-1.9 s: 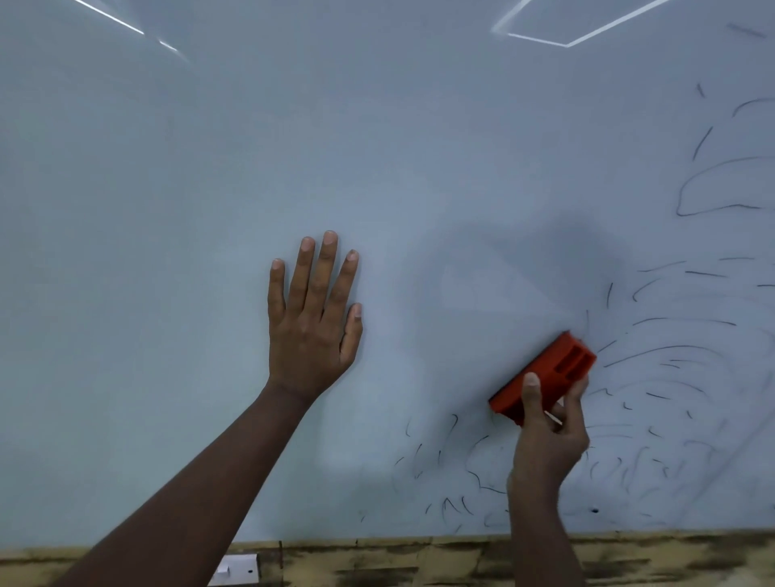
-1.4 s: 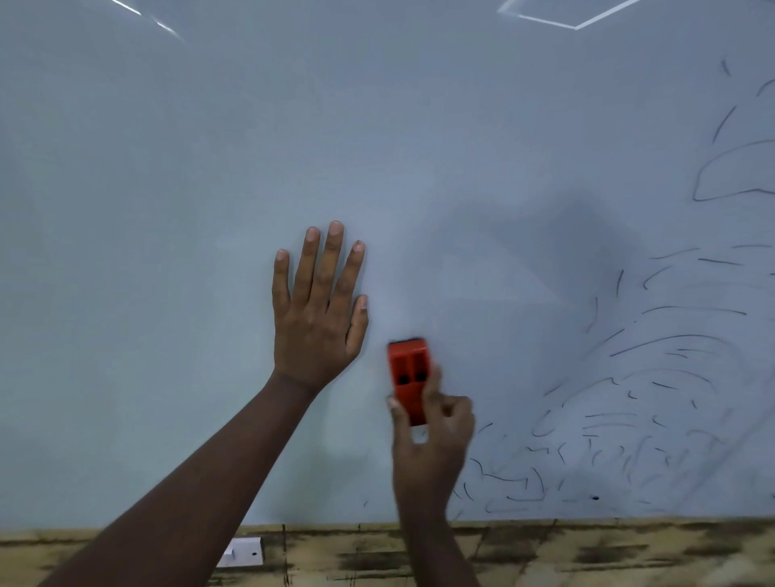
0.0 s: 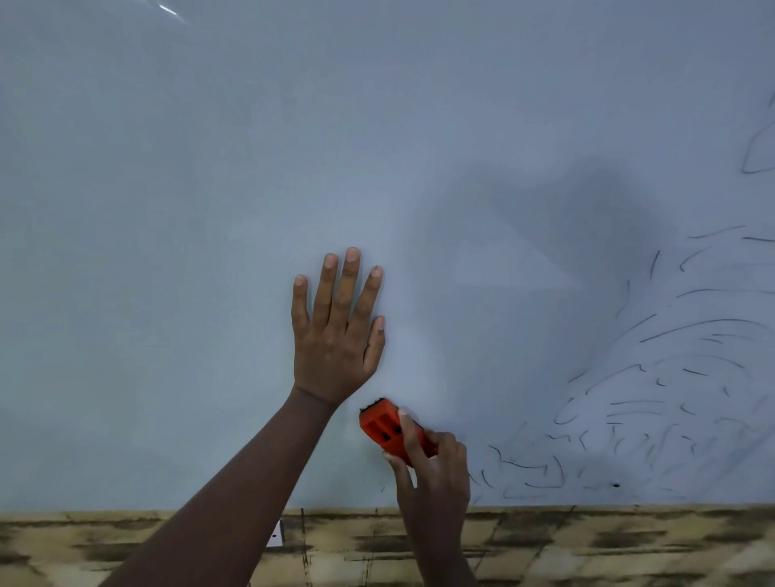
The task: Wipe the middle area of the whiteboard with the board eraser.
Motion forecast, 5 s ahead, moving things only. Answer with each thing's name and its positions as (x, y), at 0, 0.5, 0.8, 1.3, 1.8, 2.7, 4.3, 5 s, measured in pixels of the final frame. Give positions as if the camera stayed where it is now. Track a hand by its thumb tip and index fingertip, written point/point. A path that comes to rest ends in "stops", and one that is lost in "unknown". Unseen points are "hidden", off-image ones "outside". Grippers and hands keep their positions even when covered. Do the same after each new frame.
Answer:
red board eraser: (396, 433) (533, 447) (486, 439) (425, 441) (454, 488) (402, 497) (418, 511) (520, 499)
left hand: (374, 312)/(364, 263) (373, 315)/(363, 268) (374, 317)/(366, 270) (374, 318)/(366, 271) (376, 325)/(369, 278) (378, 330)/(373, 285) (378, 334)/(375, 290) (375, 336)/(372, 293)
right hand: (385, 468)/(404, 415) (518, 448)/(555, 451) (473, 439)/(511, 446) (405, 450)/(449, 448) (445, 484)/(463, 491) (394, 496)/(419, 494) (407, 511)/(411, 516) (521, 503)/(507, 502)

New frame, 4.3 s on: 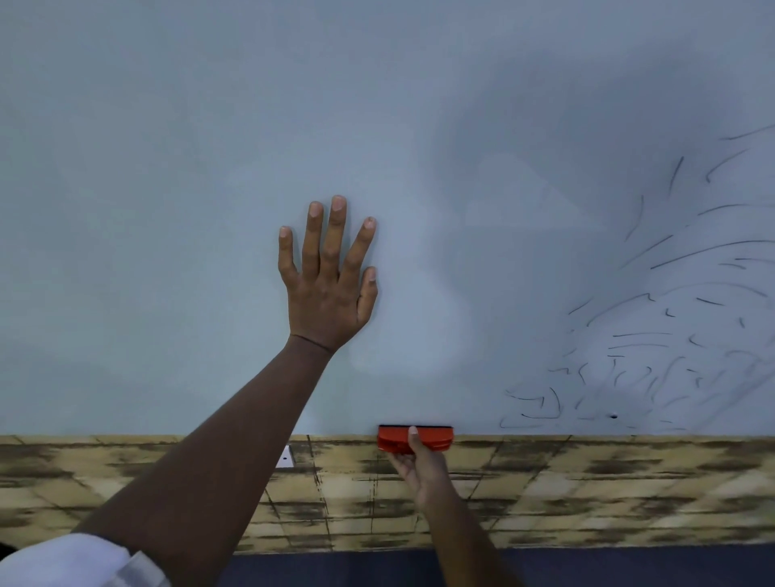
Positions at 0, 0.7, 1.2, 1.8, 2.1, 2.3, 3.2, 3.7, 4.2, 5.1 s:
red board eraser: (415, 438) (512, 426) (462, 432) (512, 370) (477, 380) (530, 359) (577, 430) (550, 391) (552, 383) (650, 351)
left hand: (365, 264)/(355, 214) (361, 266)/(353, 217) (359, 269)/(353, 220) (363, 272)/(355, 222) (370, 284)/(355, 240) (402, 319)/(388, 278) (508, 291)/(515, 243) (506, 292)/(516, 247) (505, 296)/(513, 253) (503, 301)/(510, 260)
right hand: (404, 438)/(409, 443) (513, 429)/(499, 429) (460, 430)/(458, 434) (494, 373)/(549, 370) (456, 392)/(509, 369) (512, 365)/(565, 355) (576, 422)/(578, 433) (552, 384)/(566, 391) (548, 379)/(575, 382) (622, 364)/(677, 339)

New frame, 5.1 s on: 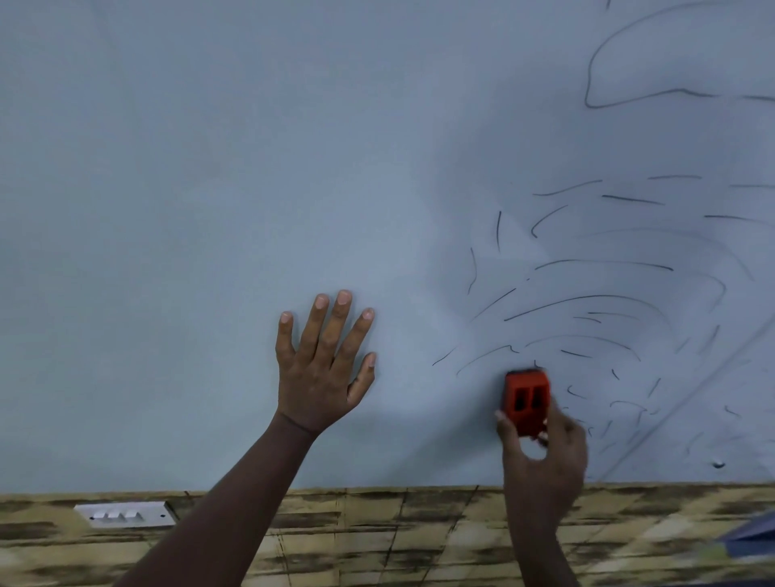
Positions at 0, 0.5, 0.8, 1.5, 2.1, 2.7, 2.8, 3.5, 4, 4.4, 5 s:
red board eraser: (526, 403) (416, 390) (531, 326) (419, 415) (573, 278) (533, 266) (611, 255) (443, 252) (626, 225) (415, 240) (675, 154)
left hand: (366, 349)/(356, 308) (367, 349)/(355, 307) (365, 351)/(357, 309) (365, 352)/(355, 309) (366, 355)/(358, 312) (365, 353)/(361, 309) (364, 342)/(358, 298) (322, 64)/outside (327, 76)/outside (331, 73)/outside (333, 80)/outside
right hand: (498, 417)/(551, 391) (407, 408)/(436, 368) (510, 342)/(563, 307) (409, 435)/(429, 387) (546, 289)/(612, 250) (514, 280)/(588, 226) (587, 259)/(665, 215) (439, 266)/(495, 203) (608, 213)/(685, 192) (388, 253)/(446, 183) (652, 145)/(760, 126)

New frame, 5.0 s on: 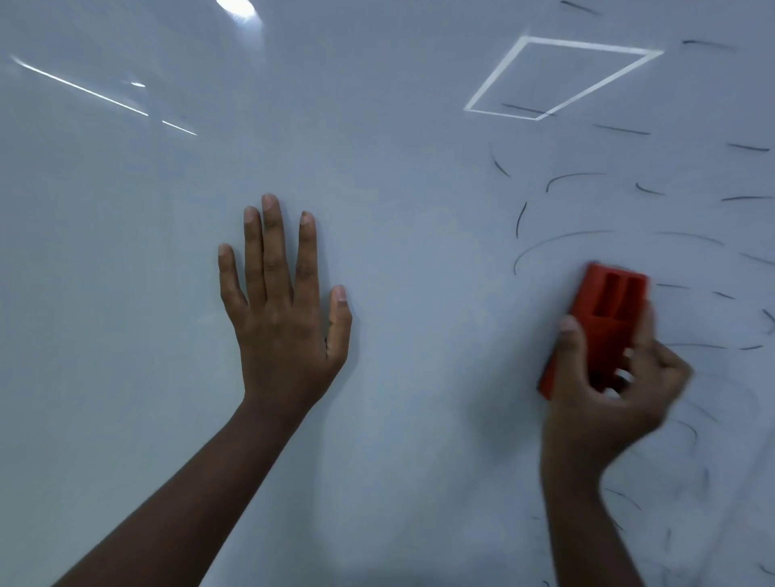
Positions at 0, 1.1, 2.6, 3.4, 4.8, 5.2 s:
red board eraser: (597, 329) (477, 262) (602, 70) (391, 264) outside (224, 186)
left hand: (326, 282)/(290, 218) (328, 285)/(293, 222) (323, 21)/outside (328, 27)/outside (278, 258)/(240, 179) (173, 240)/(104, 164)
right hand: (576, 323)/(656, 311) (454, 288)/(464, 238) (597, 82)/outside (394, 297)/(359, 255) (390, 23)/outside (246, 217)/(194, 174)

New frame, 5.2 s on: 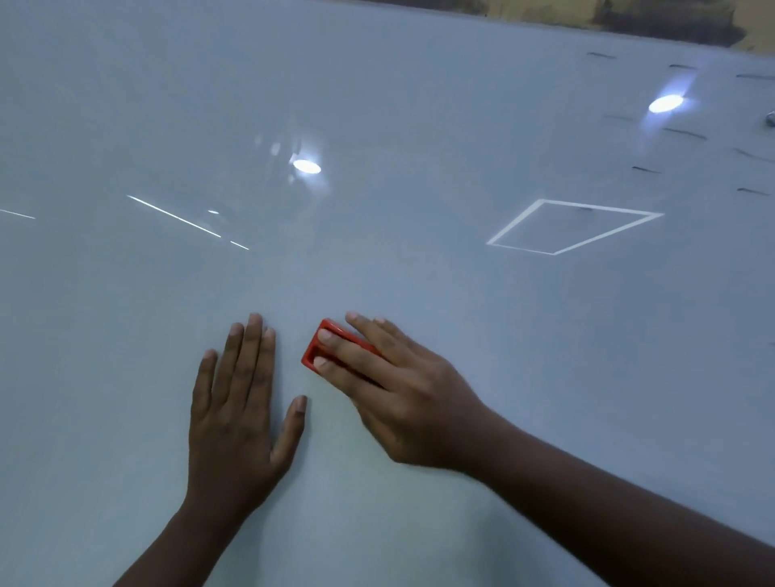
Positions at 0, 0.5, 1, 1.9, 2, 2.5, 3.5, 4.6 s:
red board eraser: (351, 359) (376, 304) (694, 235) (609, 154) (619, 145) (682, 99) (655, 80) outside
left hand: (293, 394)/(257, 333) (297, 373)/(265, 320) (502, 250)/(491, 189) (547, 208)/(529, 141) (544, 209)/(527, 141) (541, 207)/(528, 142) (554, 174)/(541, 123) (666, 176)/(656, 127)
right hand: (364, 384)/(331, 350) (389, 332)/(365, 292) (686, 248)/(699, 195) (594, 180)/(603, 123) (607, 170)/(618, 110) (634, 119)/(666, 66) (626, 119)/(654, 50) outside

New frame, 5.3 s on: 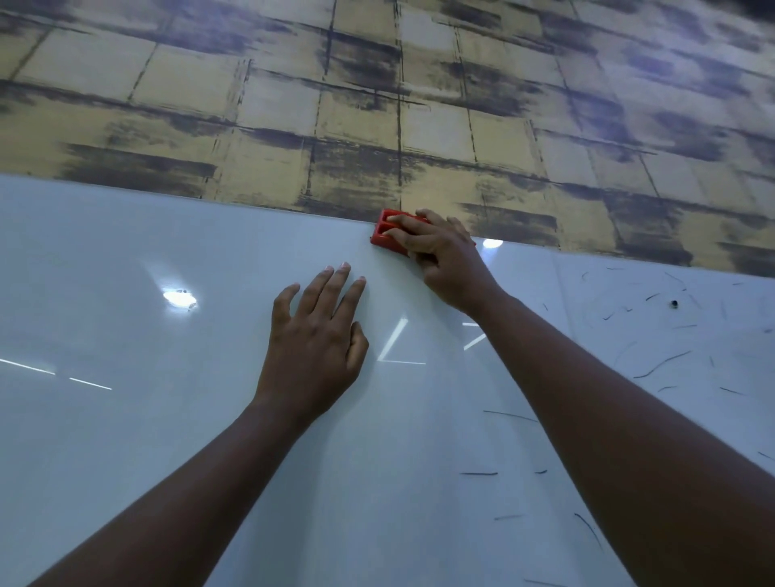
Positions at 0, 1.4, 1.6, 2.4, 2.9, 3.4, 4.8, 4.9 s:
red board eraser: (408, 235) (541, 381) (587, 424) (514, 506) (511, 537) (606, 533) outside outside
left hand: (353, 326)/(350, 280) (349, 390)/(343, 334) (348, 413)/(342, 353) (350, 504)/(340, 436) (350, 569)/(338, 491) outside/(336, 541) outside outside
right hand: (422, 256)/(397, 229) (579, 430)/(539, 374) (601, 473)/(576, 412) (561, 550)/(512, 492) outside/(499, 517) (596, 568)/(631, 502) outside outside

